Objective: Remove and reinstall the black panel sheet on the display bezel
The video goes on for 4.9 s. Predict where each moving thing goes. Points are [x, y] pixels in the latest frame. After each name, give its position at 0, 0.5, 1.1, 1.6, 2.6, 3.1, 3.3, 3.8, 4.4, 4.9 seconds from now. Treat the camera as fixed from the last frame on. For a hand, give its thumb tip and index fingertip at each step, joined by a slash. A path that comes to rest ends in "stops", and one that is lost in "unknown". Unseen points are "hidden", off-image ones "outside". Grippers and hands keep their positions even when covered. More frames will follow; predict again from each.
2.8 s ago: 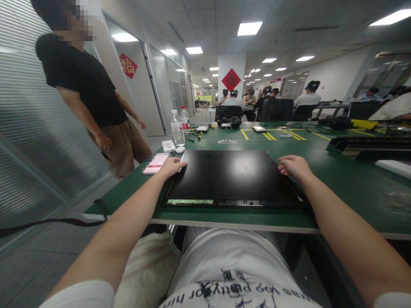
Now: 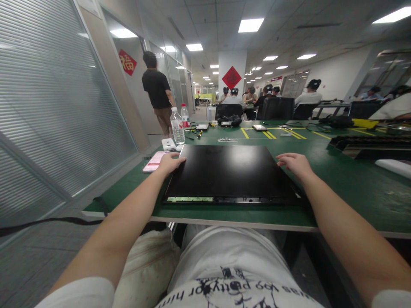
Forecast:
black panel sheet: [228, 169] [222, 162] [221, 162] [221, 163] [224, 168] [226, 171] stops
left hand: [186, 159]/[183, 157] [178, 150]/[174, 146] [177, 152]/[173, 149] [177, 153]/[173, 150] [186, 156]/[176, 154] [189, 160]/[180, 159] [188, 162]/[181, 160] stops

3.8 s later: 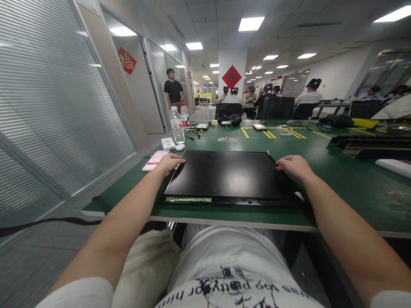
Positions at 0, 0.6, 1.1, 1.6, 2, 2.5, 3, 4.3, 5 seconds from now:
left hand: [189, 163]/[182, 160] [187, 164]/[183, 160] [187, 164]/[184, 159] [189, 163]/[183, 158] [186, 163]/[181, 153] [185, 166]/[183, 156] [185, 167]/[184, 159] [187, 165]/[188, 160] [194, 184]/[202, 172]
right hand: [279, 163]/[276, 166] [277, 165]/[275, 165] [280, 162]/[277, 165] [277, 171]/[273, 169] stops

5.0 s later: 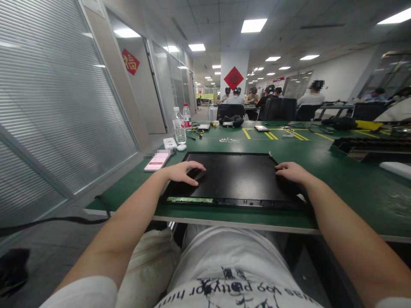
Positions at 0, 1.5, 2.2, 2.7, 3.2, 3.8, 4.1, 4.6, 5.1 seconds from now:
left hand: [197, 185]/[205, 172] [195, 173]/[199, 162] [183, 167]/[187, 165] [182, 167]/[187, 162] [182, 167]/[187, 163] [182, 167]/[183, 166] stops

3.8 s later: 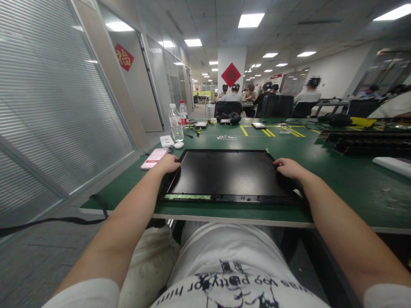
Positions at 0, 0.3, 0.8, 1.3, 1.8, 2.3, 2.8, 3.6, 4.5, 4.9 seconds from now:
left hand: [179, 165]/[180, 163] [178, 165]/[180, 166] [178, 166]/[180, 166] [178, 166]/[180, 167] [179, 165]/[181, 164] [181, 162]/[182, 159] [183, 159]/[182, 150] [190, 154]/[189, 153] [189, 159]/[185, 162] [192, 158]/[185, 162]

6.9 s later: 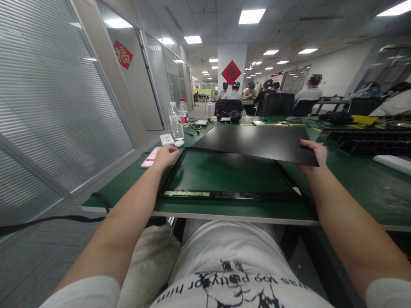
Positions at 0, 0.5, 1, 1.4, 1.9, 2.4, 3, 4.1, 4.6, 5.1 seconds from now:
black panel sheet: [258, 141] [316, 143] [309, 146] [306, 147] [301, 148] [299, 148] [299, 147] [289, 132] [263, 142] [238, 151]
left hand: [180, 153]/[178, 154] [180, 163]/[178, 160] [179, 164]/[179, 160] [179, 163]/[180, 160] [178, 164]/[180, 160] [178, 163]/[180, 159] [177, 163]/[180, 159] [179, 160]/[180, 158] [177, 137]/[180, 144] [183, 150]/[184, 147]
right hand: [299, 143]/[300, 142] [319, 145]/[334, 138] [318, 153]/[333, 150] [312, 155]/[321, 151] [308, 158]/[315, 152] [306, 158]/[311, 154] [305, 158]/[310, 153] [306, 145]/[313, 140] unknown

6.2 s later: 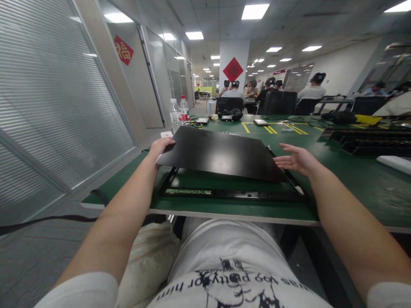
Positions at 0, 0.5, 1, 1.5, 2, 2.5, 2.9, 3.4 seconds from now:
black panel sheet: [220, 153] [223, 156] [222, 157] [226, 160] [225, 160] [227, 162] stops
left hand: [175, 142]/[173, 140] [176, 145]/[175, 144] [177, 146]/[176, 145] [183, 149]/[181, 150] [181, 151]/[179, 149] [183, 150]/[180, 150] [188, 151]/[182, 150] [189, 154]/[187, 152]
right hand: [282, 151]/[279, 146] [282, 152]/[278, 146] [280, 151]/[277, 150] [281, 151]/[279, 152] [281, 152]/[279, 152] [280, 154]/[279, 154] stops

